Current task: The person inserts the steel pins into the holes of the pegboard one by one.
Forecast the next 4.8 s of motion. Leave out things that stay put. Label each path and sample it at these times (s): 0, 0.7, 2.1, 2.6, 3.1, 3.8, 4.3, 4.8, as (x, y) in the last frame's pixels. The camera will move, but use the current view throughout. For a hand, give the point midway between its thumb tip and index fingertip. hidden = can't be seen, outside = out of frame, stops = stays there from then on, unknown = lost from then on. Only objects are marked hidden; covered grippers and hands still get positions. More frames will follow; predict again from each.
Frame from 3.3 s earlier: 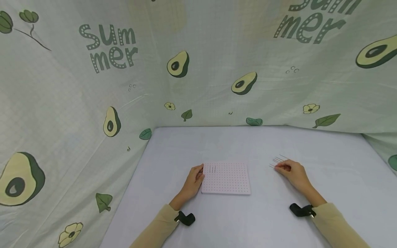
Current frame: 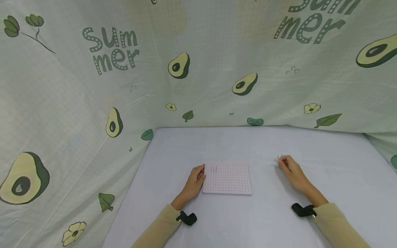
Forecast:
thin steel pin: (278, 161) (265, 165) (226, 166) (220, 168) stops
right hand: (283, 163) (270, 162) (230, 165) (222, 167) (221, 168) (219, 170) (220, 170) (231, 166)

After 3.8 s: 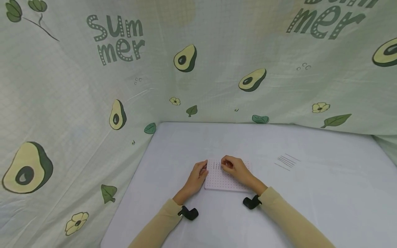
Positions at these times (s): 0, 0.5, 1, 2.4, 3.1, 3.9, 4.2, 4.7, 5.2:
right hand: (223, 167) (224, 167) (235, 163) (278, 160) (286, 165) (287, 168) stops

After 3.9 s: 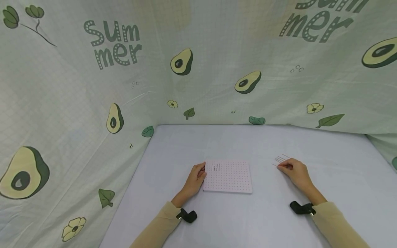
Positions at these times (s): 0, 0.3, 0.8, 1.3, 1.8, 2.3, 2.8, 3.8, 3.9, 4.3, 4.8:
thin steel pin: (275, 165) (275, 165) (276, 166) (276, 166) (276, 166) (276, 159) (267, 165) (241, 161) (239, 161) (232, 162) (225, 166)
right hand: (283, 168) (284, 169) (284, 169) (284, 170) (283, 168) (281, 162) (271, 163) (245, 160) (243, 160) (236, 161) (227, 166)

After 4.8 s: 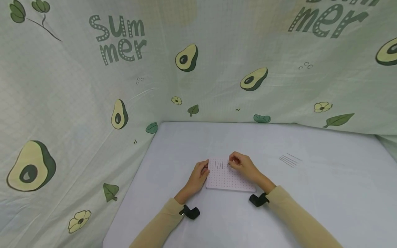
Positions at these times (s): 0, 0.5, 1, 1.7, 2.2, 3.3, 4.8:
right hand: (231, 164) (228, 166) (227, 168) (235, 167) (257, 160) (287, 160) (290, 165)

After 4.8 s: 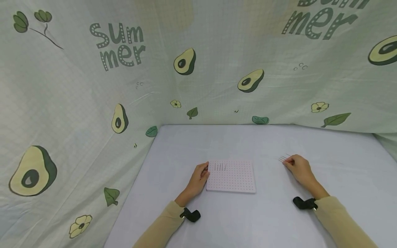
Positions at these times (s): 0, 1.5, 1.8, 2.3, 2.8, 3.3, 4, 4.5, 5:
thin steel pin: (282, 162) (266, 157) (260, 156) (250, 157) (240, 160) (233, 163) (229, 166) stops
right hand: (289, 165) (271, 154) (264, 154) (255, 155) (244, 159) (237, 162) (231, 166) stops

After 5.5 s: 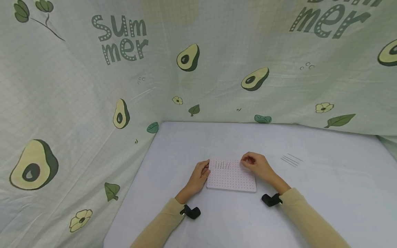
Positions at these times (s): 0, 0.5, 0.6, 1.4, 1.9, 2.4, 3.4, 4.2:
thin steel pin: (288, 162) (288, 162) (288, 162) (288, 162) (288, 162) (288, 162) (285, 160) (281, 155)
right hand: (244, 163) (259, 161) (263, 161) (289, 160) (291, 161) (291, 162) (291, 162) (285, 156)

